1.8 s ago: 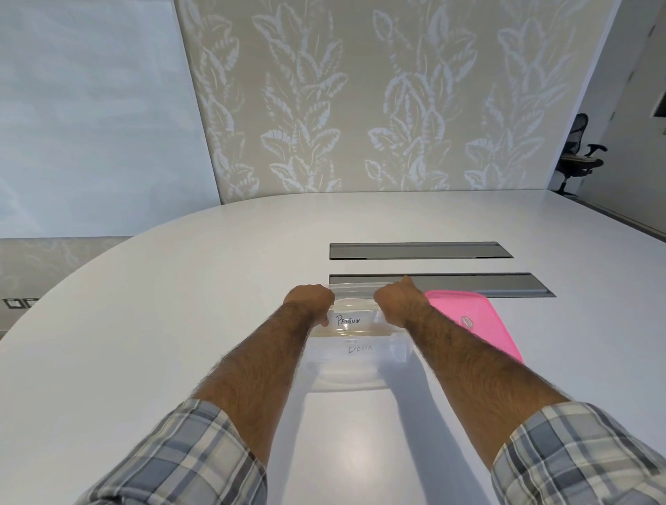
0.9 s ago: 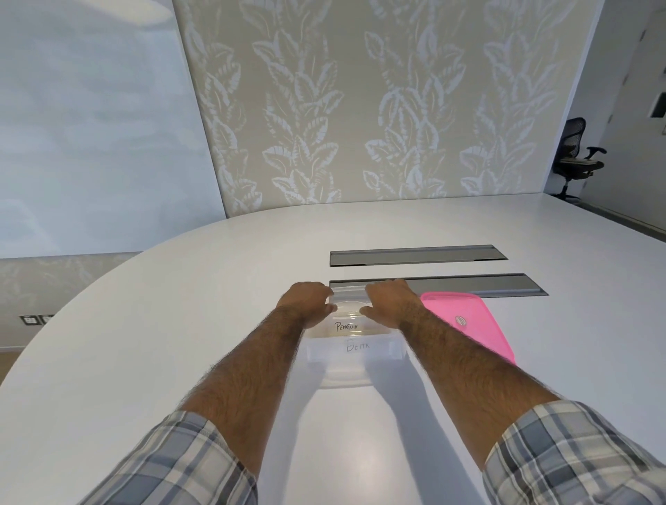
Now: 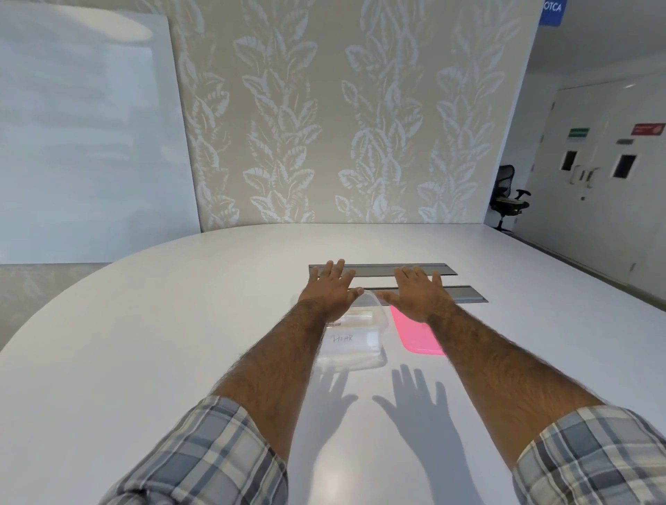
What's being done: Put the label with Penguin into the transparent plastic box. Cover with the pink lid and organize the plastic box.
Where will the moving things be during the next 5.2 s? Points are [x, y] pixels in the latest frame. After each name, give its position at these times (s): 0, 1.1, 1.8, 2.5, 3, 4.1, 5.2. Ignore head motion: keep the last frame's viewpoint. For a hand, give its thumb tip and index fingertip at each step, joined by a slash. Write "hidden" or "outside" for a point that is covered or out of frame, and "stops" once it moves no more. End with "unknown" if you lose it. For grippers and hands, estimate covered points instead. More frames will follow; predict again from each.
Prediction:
pink plastic lid: [417, 330] [417, 330] [421, 328] [422, 322] [418, 299] [344, 265] [334, 279]
left hand: [358, 287]/[350, 269] [436, 317]/[419, 307] [423, 327]/[406, 322] [407, 318]/[401, 315] [406, 295]/[400, 287] [300, 254]/[303, 270] [288, 274]/[289, 267]
right hand: [379, 290]/[397, 269] [448, 308]/[458, 296] [440, 327]/[449, 323] [434, 311]/[444, 320] [438, 290]/[445, 299] [390, 256]/[387, 249] [373, 275]/[386, 278]

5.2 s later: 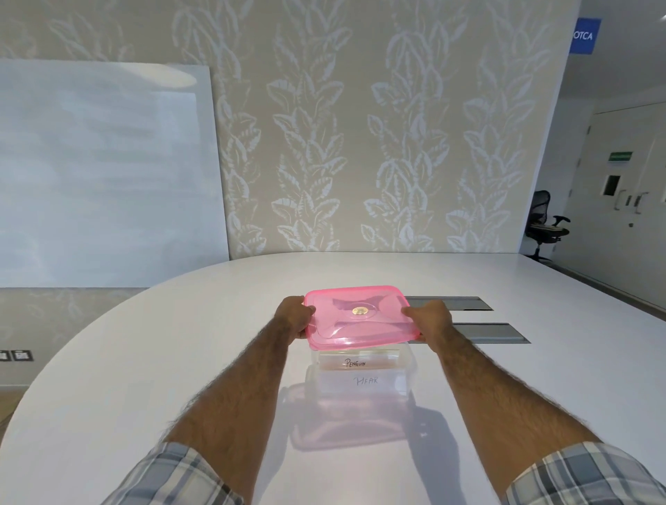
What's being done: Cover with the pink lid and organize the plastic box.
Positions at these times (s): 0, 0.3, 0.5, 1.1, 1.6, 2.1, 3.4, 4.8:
pink plastic lid: [359, 315] [363, 327] [362, 335] [361, 343] [361, 345] stops
left hand: [311, 310]/[312, 303] [317, 320]/[309, 309] [317, 329]/[310, 320] [316, 331]/[311, 331] [309, 338]/[311, 342] [322, 334]/[314, 355] [328, 358]/[314, 362] [324, 373]/[312, 375]
right hand: [401, 313]/[415, 317] [399, 323]/[414, 329] [397, 329]/[411, 332] [397, 338]/[404, 340] [411, 339]/[405, 340] [408, 341]/[408, 348] [398, 359]/[413, 360] [392, 365]/[417, 373]

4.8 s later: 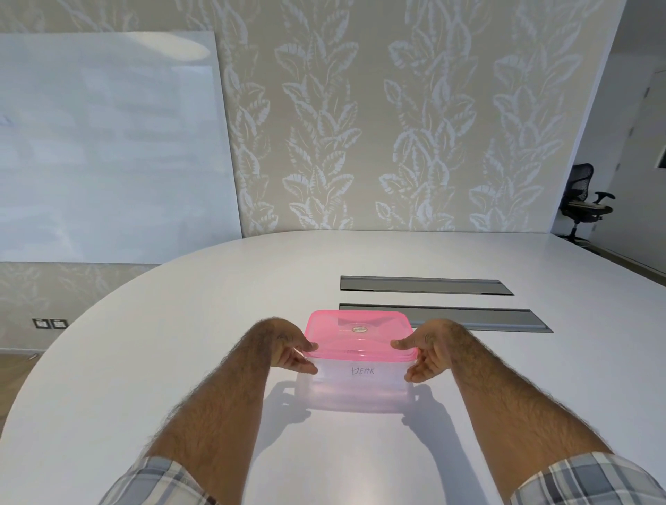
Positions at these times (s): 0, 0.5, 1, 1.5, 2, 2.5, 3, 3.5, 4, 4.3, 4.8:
left hand: [317, 358]/[306, 359] [315, 348]/[300, 350] [319, 304]/[311, 316] [316, 309]/[310, 323] [313, 309]/[306, 322] [314, 308]/[307, 321] [302, 311]/[298, 336] [308, 309]/[299, 338] [295, 324]/[294, 344] [298, 320]/[296, 331] [316, 302]/[308, 316]
right hand: [390, 353]/[419, 361] [394, 358]/[412, 360] [394, 355]/[412, 362] [391, 352]/[412, 359] [394, 303]/[393, 314] [393, 302]/[395, 314] [400, 306]/[397, 317] stops

